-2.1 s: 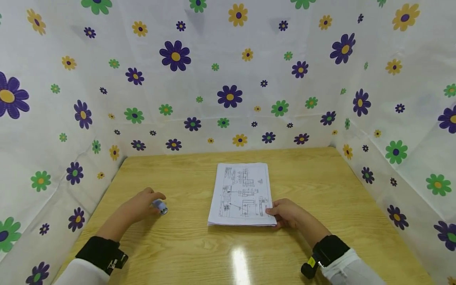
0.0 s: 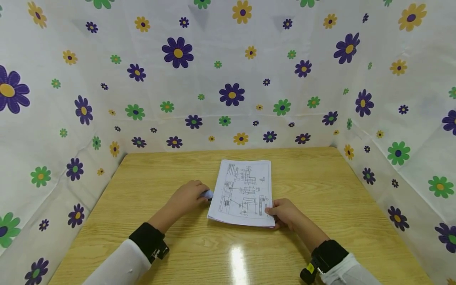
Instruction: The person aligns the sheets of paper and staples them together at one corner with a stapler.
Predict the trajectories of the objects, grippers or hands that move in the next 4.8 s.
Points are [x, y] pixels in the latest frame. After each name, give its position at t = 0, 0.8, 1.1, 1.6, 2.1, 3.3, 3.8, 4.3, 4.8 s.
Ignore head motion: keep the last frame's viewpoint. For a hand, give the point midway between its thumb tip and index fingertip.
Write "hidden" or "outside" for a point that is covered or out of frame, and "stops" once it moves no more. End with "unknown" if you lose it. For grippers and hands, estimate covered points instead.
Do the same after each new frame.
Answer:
small light blue stapler: [207, 194] [206, 195] [206, 193] [210, 190] [207, 190] [211, 196] [212, 198] [210, 204] [210, 212]
left hand: [202, 192] [202, 193] [202, 191] [205, 188] [201, 186] [207, 193] [210, 194] [208, 202] [208, 209]

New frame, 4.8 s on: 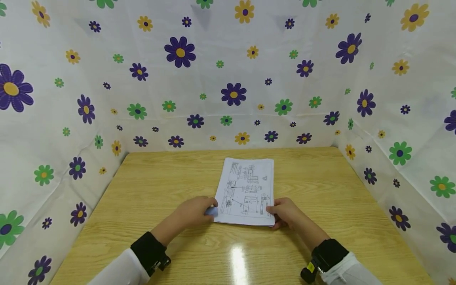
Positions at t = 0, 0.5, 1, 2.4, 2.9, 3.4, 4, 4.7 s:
left hand: [210, 208] [209, 214] [219, 205] unknown

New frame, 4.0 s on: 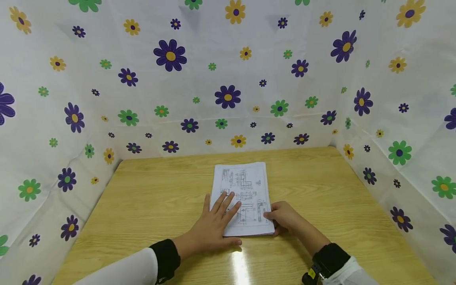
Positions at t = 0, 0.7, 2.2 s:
stack of white printed paper sheets: [242, 199] [241, 198] [246, 207]
left hand: [232, 215] [212, 218] [200, 196]
right hand: [254, 211] [254, 211] [261, 219]

